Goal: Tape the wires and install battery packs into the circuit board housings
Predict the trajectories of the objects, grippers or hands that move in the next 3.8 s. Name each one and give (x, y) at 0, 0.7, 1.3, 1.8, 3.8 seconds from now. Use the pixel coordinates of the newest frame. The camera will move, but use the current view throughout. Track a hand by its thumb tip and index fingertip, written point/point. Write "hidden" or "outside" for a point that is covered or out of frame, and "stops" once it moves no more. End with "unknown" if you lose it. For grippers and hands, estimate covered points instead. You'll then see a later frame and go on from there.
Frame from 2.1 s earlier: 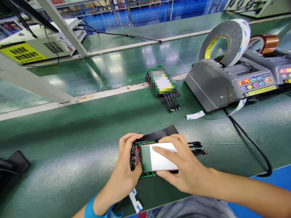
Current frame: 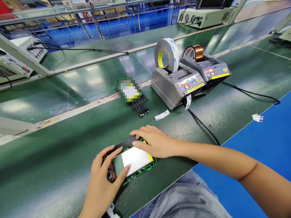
green circuit board housing with black cables: (131, 162) (128, 166) (129, 167) (132, 166) (145, 135)
silver battery pack with yellow edge: (133, 160) (132, 162) (130, 165) (130, 165) hidden
right hand: (133, 145)/(131, 136) (122, 129)/(119, 130) (109, 156)/(115, 154) (124, 152)/(124, 156) (224, 72)/(218, 76)

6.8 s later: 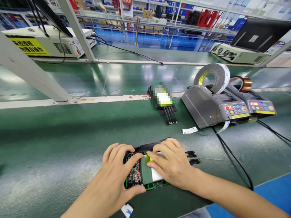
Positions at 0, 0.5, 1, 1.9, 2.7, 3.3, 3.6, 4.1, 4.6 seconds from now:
left hand: (140, 182)/(141, 157) (146, 184)/(147, 155) (146, 179)/(148, 156) (144, 176)/(151, 155) (145, 178)/(150, 156) (151, 179)/(148, 157) (146, 188)/(148, 158) (142, 190)/(139, 155) (129, 172)/(121, 141)
right hand: (149, 161)/(149, 154) (150, 157)/(151, 154) (157, 159)/(154, 156) (159, 158)/(156, 155) (159, 157)/(153, 155) (158, 157)/(153, 151) (159, 175)/(155, 139) (162, 180)/(156, 149) (161, 182)/(155, 150)

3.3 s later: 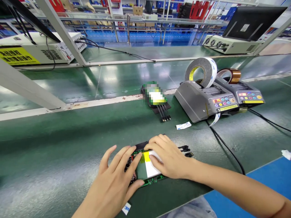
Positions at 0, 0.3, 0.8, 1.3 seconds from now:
left hand: (144, 177)/(142, 155) (142, 185)/(141, 156) (138, 187)/(132, 155) (122, 172)/(112, 143)
right hand: (151, 155)/(146, 150) (154, 172)/(148, 138) (156, 176)/(151, 148) (155, 178)/(149, 148)

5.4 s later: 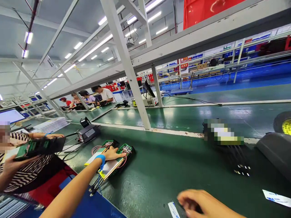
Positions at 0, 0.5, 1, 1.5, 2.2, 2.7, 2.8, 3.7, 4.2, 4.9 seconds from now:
green circuit board housing with black cables: (119, 159) (123, 159) (172, 154) (184, 156) (200, 176) (210, 174) (210, 174) (212, 191) (216, 189) (207, 192)
silver battery pack with yellow edge: (112, 165) (119, 165) (176, 159) (191, 162) (215, 183) (222, 180) (222, 180) (231, 186) (196, 174) (171, 177)
white 3M tape backing strip: (174, 211) (174, 211) (174, 211) (174, 211) outside (199, 178) (200, 172) (275, 179) stops
left hand: (123, 153)/(118, 152) (130, 149)/(125, 150) (162, 150)/(160, 149) (170, 172)/(169, 169) outside unknown
right hand: (188, 212)/(180, 208) (135, 171)/(140, 161) (177, 152)/(176, 147) (187, 156)/(188, 149) (212, 180)/(197, 165) (281, 168)/(268, 158) outside/(278, 161) (255, 212)/(238, 174) (242, 209)/(234, 176) (238, 201)/(238, 205)

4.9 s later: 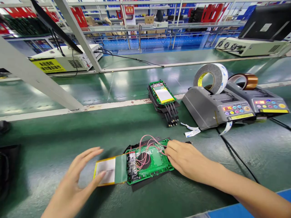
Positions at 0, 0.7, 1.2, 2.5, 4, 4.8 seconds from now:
green circuit board housing with black cables: (149, 161) (155, 159) (151, 157) stops
left hand: (104, 172)/(103, 153) (155, 156)/(155, 158) (145, 168)/(148, 170) (132, 172)/(146, 176) (149, 175)/(150, 176) (147, 175)/(149, 176)
right hand: (170, 156)/(170, 159) (173, 158)/(171, 160) (173, 160)/(167, 150) (179, 170)/(175, 164) (178, 171)/(175, 163) (181, 171)/(176, 159)

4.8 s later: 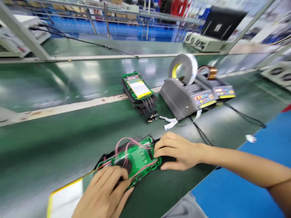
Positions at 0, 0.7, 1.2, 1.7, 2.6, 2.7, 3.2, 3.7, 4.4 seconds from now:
green circuit board housing with black cables: (132, 163) (132, 154) (128, 166) (131, 168) (132, 168) (132, 167) (134, 167) (134, 167) (131, 167)
white double-sided tape strip: (198, 115) (203, 113) (144, 173) (138, 170) (137, 169) (137, 164) (137, 165) (136, 164) (137, 162)
right hand: (163, 172)/(157, 160) (204, 117)/(200, 122) (148, 179)/(151, 169) (139, 172)/(141, 162) (138, 168)/(137, 154) (139, 173)/(132, 149) (130, 152)/(128, 145) (137, 165)/(124, 144) (137, 148)/(130, 146)

